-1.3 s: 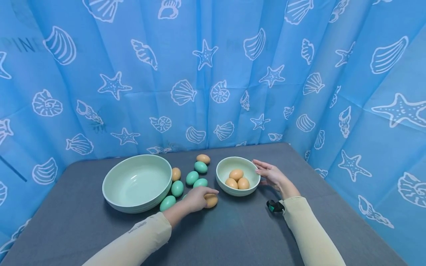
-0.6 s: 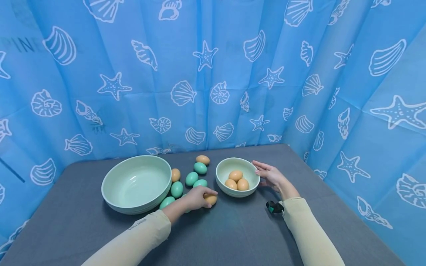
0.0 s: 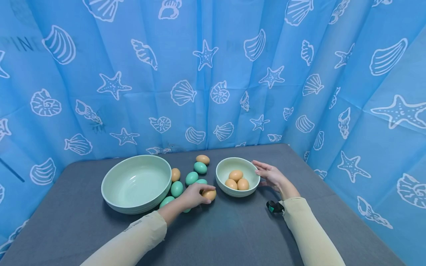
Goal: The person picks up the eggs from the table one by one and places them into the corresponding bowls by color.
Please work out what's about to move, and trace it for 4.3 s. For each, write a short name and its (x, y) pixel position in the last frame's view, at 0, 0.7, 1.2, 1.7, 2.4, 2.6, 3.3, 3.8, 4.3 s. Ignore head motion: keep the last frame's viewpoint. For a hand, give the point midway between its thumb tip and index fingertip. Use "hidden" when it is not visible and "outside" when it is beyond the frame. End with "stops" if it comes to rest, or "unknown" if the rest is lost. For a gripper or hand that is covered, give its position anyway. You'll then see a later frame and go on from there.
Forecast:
brown egg: (209, 195) (211, 187) (217, 179) (229, 174) (242, 179) (243, 183) (242, 185) stops
left hand: (218, 195) (220, 187) (225, 178) (238, 174) (250, 179) (252, 183) (250, 185) (249, 184) (247, 177)

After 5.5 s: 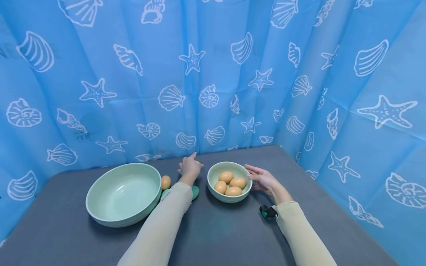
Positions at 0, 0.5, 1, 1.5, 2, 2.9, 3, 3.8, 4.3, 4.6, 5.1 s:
brown egg: hidden hidden (194, 166) (195, 164) (196, 164) (200, 155) (201, 155) (208, 164) (217, 174) (225, 181) (229, 182)
left hand: (203, 158) (203, 162) (203, 163) (203, 164) (202, 160) (208, 152) (209, 153) (217, 163) (226, 172) (235, 179) (238, 180)

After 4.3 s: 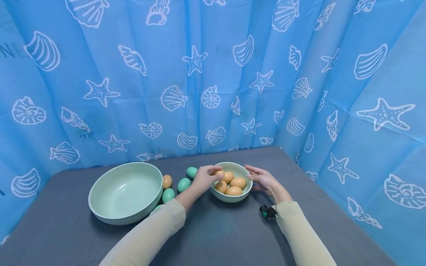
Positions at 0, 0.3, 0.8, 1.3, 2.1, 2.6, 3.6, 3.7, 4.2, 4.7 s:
brown egg: (218, 174) (226, 181) stops
left hand: (227, 172) (236, 179) (238, 180) (236, 179) (228, 175) (212, 170) (181, 167) (180, 168) (177, 170) (175, 174)

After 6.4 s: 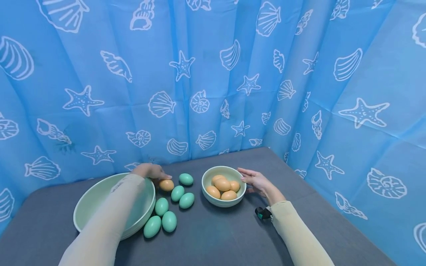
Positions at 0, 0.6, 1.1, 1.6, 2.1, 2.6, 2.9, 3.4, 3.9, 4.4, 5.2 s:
brown egg: (166, 185) (175, 174) (183, 178) (187, 179) (194, 178) (208, 184) (214, 186) (218, 184) (226, 189) (225, 193) (220, 193)
left hand: (171, 181) (181, 170) (187, 175) (190, 175) (197, 174) (211, 181) (215, 184) (220, 181) (229, 185) (228, 189) (212, 181)

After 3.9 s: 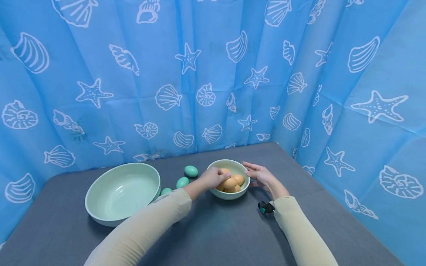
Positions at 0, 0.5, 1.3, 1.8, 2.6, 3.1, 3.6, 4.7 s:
left hand: (232, 179) (231, 183) (216, 175) (189, 170) (128, 176) (100, 186) (96, 196) (96, 197)
right hand: (247, 167) (248, 167) (249, 166) (254, 157) (234, 153) (220, 164) (204, 181) (179, 210)

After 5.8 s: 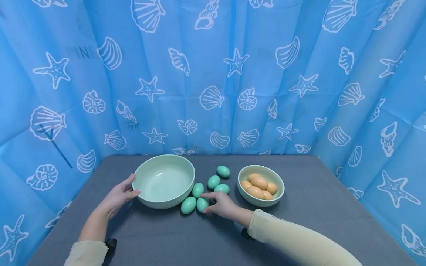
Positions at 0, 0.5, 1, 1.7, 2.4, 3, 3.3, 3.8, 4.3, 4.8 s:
green egg: (203, 205) (203, 205) (205, 201) (201, 191) (194, 182) (181, 177) (174, 176) (168, 176) (165, 183) (165, 186)
right hand: (206, 204) (204, 205) (206, 201) (204, 188) (196, 181) (183, 175) (177, 174) (170, 175) (166, 182) (166, 185)

